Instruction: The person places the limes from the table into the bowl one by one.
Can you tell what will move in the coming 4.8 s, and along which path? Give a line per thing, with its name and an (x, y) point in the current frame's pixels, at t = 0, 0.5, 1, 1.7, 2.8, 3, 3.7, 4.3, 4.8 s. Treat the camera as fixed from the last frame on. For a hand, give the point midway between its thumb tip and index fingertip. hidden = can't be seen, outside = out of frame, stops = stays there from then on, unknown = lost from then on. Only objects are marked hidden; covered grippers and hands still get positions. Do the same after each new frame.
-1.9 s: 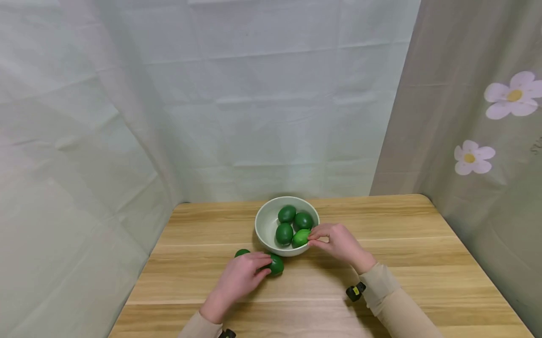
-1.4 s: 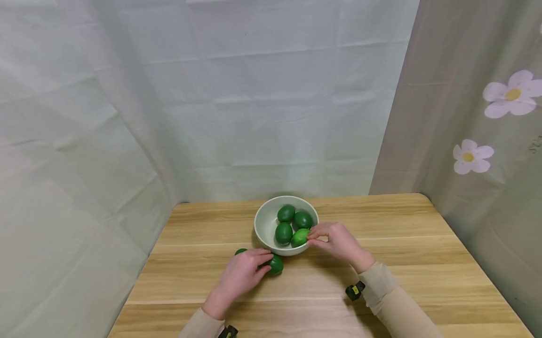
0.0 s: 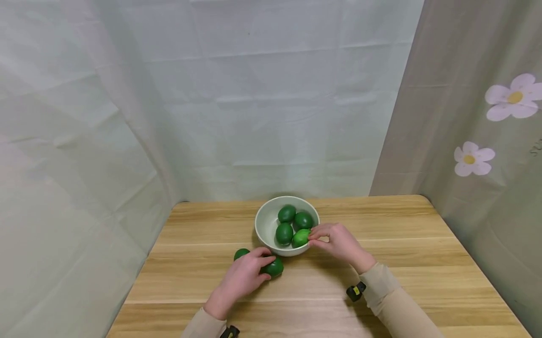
dark green lime: (273, 268) (272, 269) (272, 270) (274, 271) (266, 241) (265, 233) (269, 227) stops
left hand: (264, 269) (264, 271) (264, 271) (266, 273) (259, 243) (257, 235) (263, 227) (266, 228) (265, 231)

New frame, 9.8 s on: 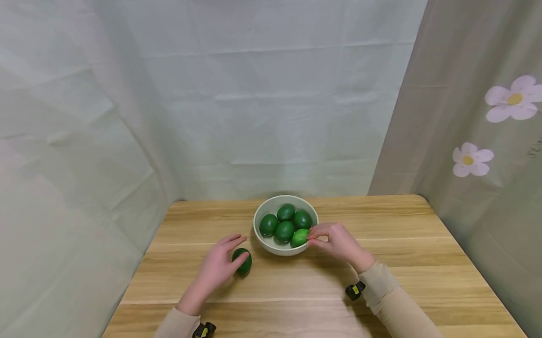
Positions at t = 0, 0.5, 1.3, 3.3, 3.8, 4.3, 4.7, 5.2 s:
left hand: (238, 246) (229, 256) (233, 262) unknown

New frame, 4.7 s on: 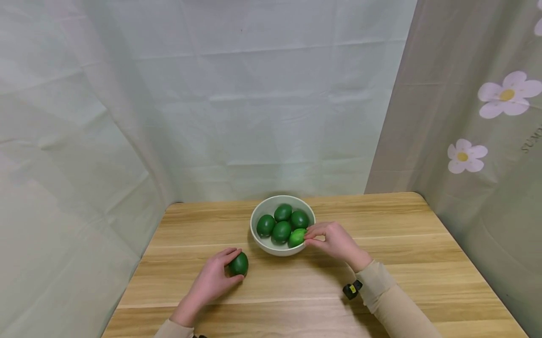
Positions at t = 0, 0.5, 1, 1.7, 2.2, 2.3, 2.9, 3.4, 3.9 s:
dark green lime: (239, 265) (238, 264) (237, 262) (239, 259) (240, 251) (242, 248) (254, 241) (262, 238) hidden
left hand: (233, 264) (232, 264) (232, 262) (232, 259) (235, 251) (236, 249) (248, 241) (256, 238) unknown

